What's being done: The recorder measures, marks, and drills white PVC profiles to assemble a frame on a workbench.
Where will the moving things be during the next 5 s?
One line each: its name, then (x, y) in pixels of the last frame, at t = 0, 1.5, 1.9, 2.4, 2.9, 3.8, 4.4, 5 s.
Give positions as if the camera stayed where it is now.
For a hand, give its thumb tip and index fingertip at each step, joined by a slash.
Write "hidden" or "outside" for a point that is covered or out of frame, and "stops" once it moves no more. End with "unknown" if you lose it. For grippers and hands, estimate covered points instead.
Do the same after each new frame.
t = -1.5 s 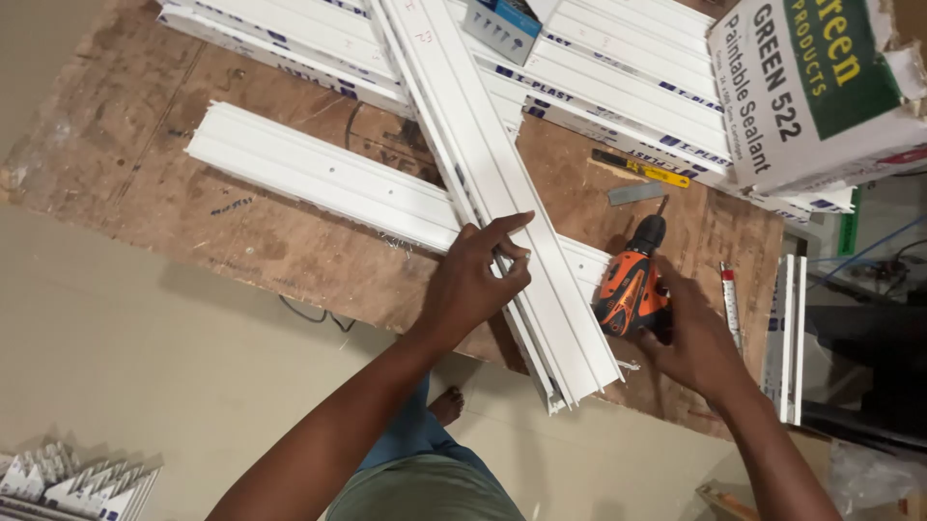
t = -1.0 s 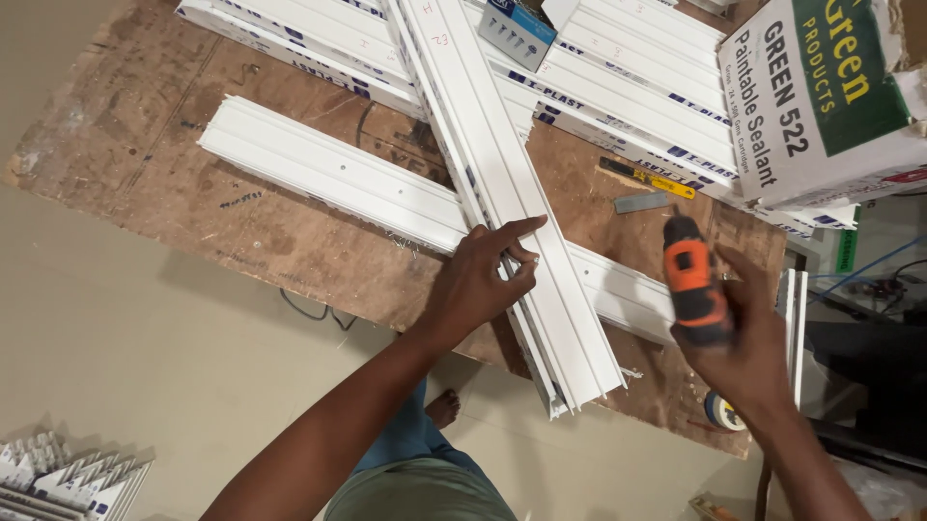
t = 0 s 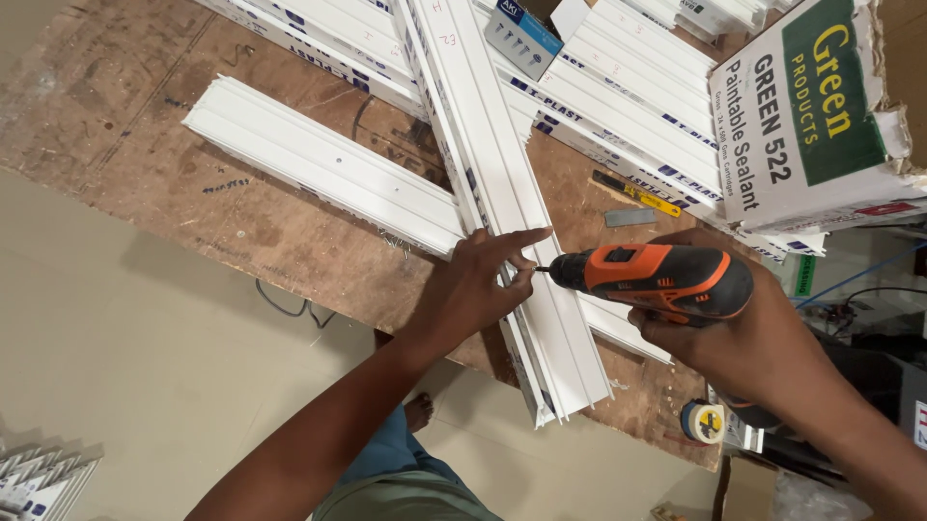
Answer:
orange and black cordless drill: (652, 278) (652, 264) (650, 255) (640, 246) (639, 244) (636, 246) (628, 240) (638, 235)
long white PVC profile: (495, 195) (503, 172) stops
left hand: (524, 282)/(542, 229) (700, 217)/(715, 221) (687, 208)/(722, 200) (669, 197)/(708, 191) (665, 198)/(705, 197) (663, 203)/(694, 218) (656, 202)/(685, 215) (475, 181)/(473, 157)
right hand: (640, 322)/(642, 262) (604, 300)/(604, 263) (599, 296)/(609, 266) (604, 292)/(617, 260) (604, 290)/(619, 255) (602, 291)/(611, 252) (591, 287)/(608, 252) (614, 287)/(585, 251)

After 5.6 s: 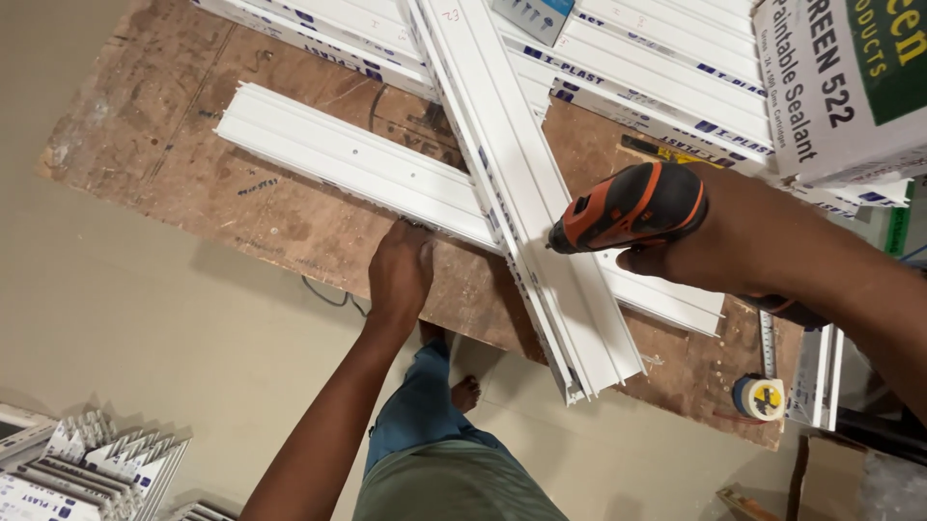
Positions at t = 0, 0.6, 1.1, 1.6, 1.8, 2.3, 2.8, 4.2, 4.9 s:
orange and black cordless drill: (637, 207) (644, 207) (665, 157) (634, 147) (626, 147) (605, 143) (597, 142) (583, 129) (583, 121)
left hand: (429, 247)/(430, 234) (415, 268)/(422, 247) (503, 210)/(518, 193) (515, 202)/(522, 168) (516, 201)/(523, 166) (486, 207)/(519, 155) (488, 212)/(516, 153) (551, 48)/(612, 82) (548, 56)/(597, 103)
right hand: (621, 265)/(580, 222) (642, 265)/(594, 222) (634, 237)/(602, 174) (613, 220)/(579, 161) (598, 218)/(579, 163) (590, 209)/(599, 168) (583, 209)/(590, 170) (578, 206)/(582, 167) (580, 199)/(573, 160)

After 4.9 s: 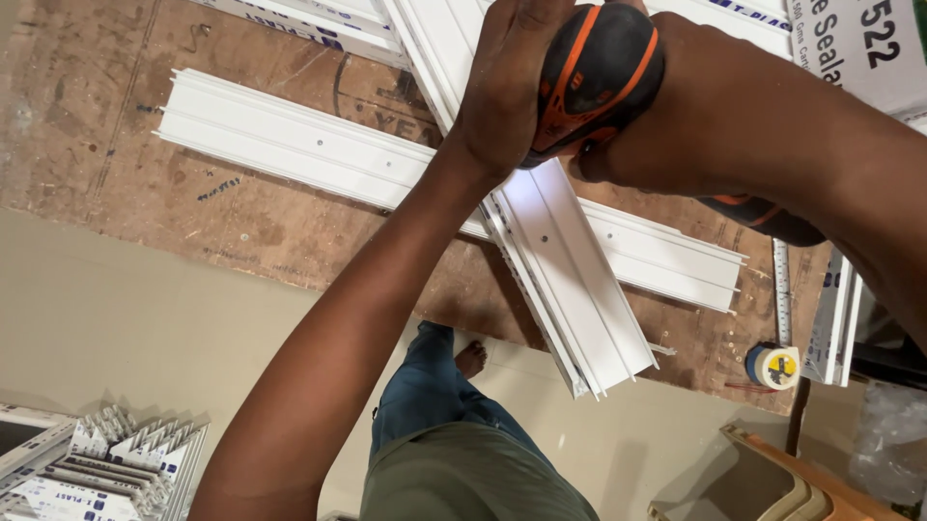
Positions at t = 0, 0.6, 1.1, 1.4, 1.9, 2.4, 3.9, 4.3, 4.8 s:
orange and black cordless drill: (597, 80) (592, 76) (591, 77) (588, 82) (578, 89) (695, 102) (678, 257) stops
long white PVC profile: (530, 195) (530, 195) (530, 195) (530, 195) (530, 195) (501, 143) (449, 12) (447, 40) (438, 33)
left hand: outside/(613, 52) outside/(625, 12) outside/(609, 33) outside/(619, 18) outside/(607, 40) (469, 50)/(434, 29) (483, 41)/(415, 53) (464, 26)/(412, 51) (468, 18)/(443, 46)
right hand: (592, 175)/(582, 124) (589, 169)/(583, 102) (593, 168)/(582, 102) (593, 173)/(585, 104) (580, 177)/(572, 105) (653, 183)/(632, 117) (530, 303)/(571, 204) (585, 312)/(586, 278) (580, 337)/(582, 273)

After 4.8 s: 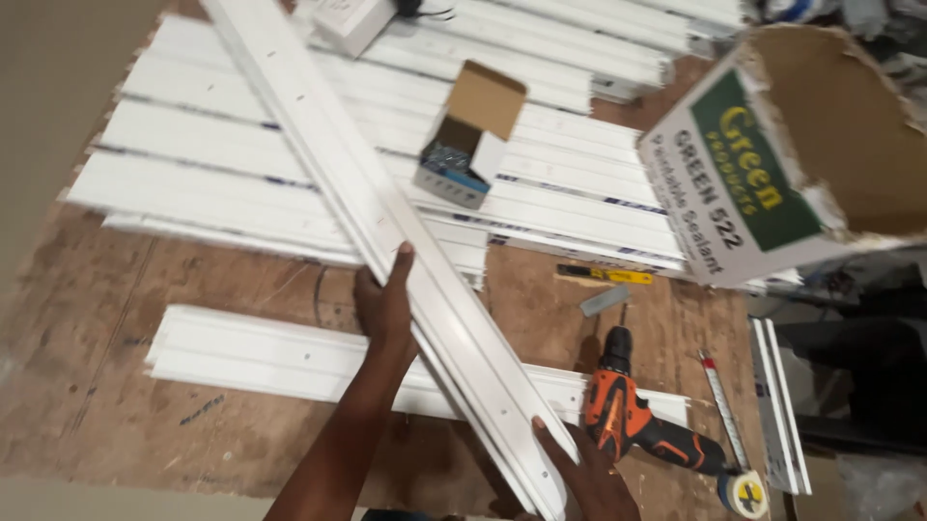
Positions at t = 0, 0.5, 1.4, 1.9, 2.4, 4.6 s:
long white PVC profile: (388, 239) (520, 258) outside outside outside hidden
left hand: (412, 245)/(393, 254) (591, 342)/(547, 298) outside outside outside outside/(438, 499)
right hand: (552, 493)/(542, 428) outside unknown

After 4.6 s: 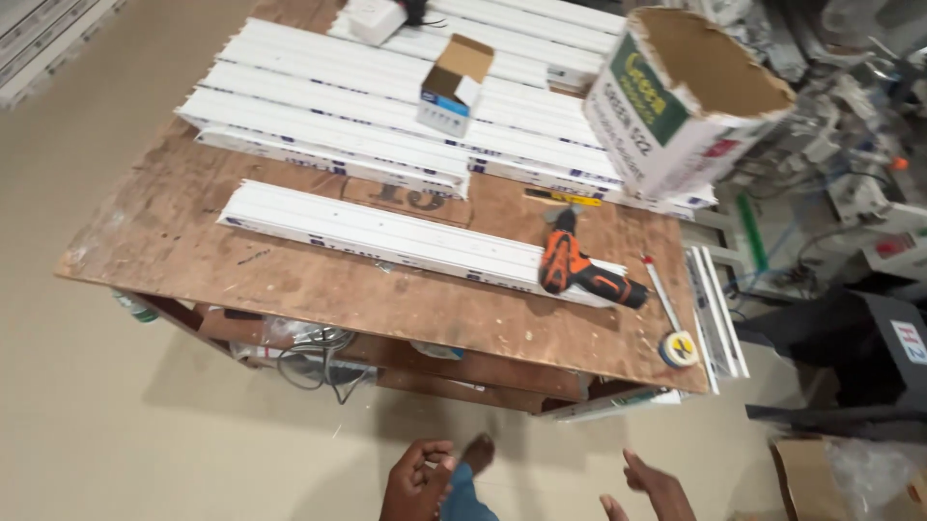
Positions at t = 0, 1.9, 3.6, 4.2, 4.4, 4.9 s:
orange and black cordless drill: (571, 265) (590, 260) stops
short white PVC profile: (326, 137) (326, 137) (305, 174) (300, 159) (311, 169) (372, 148)
left hand: (450, 461)/(448, 449) (170, 100)/(165, 88) (282, 219)/(281, 212) (334, 206)/(299, 196) (340, 201)/(284, 207) (394, 176)/(351, 169)
right hand: (609, 494)/(629, 455) (585, 282)/(599, 232) (420, 245)/(416, 197) (415, 248)/(394, 186) (417, 257)/(395, 193) (445, 311)/(453, 238)

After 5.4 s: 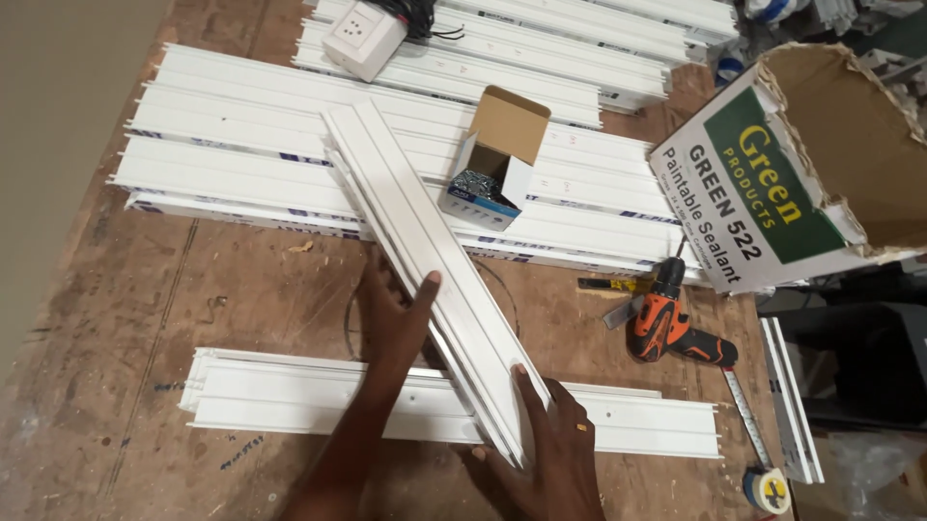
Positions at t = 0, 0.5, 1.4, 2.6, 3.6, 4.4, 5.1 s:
short white PVC profile: (435, 275) (448, 283) (456, 291) (472, 300) (478, 302) (484, 304) (534, 307)
small grey metal strip: (620, 314) (620, 314) (605, 313) (580, 484) (569, 447) hidden hidden
left hand: (437, 278)/(370, 246) (429, 298)/(373, 264) (445, 302)/(401, 275) (464, 299)/(408, 274) (467, 299)/(414, 276) (475, 301)/(419, 274) (778, 292)/(718, 221)
right hand: (484, 451)/(526, 363) (600, 331)/(624, 292) (593, 323)/(614, 304) outside/(602, 494) (594, 468)/(581, 447) (610, 457)/(602, 436) (820, 286)/(864, 241)

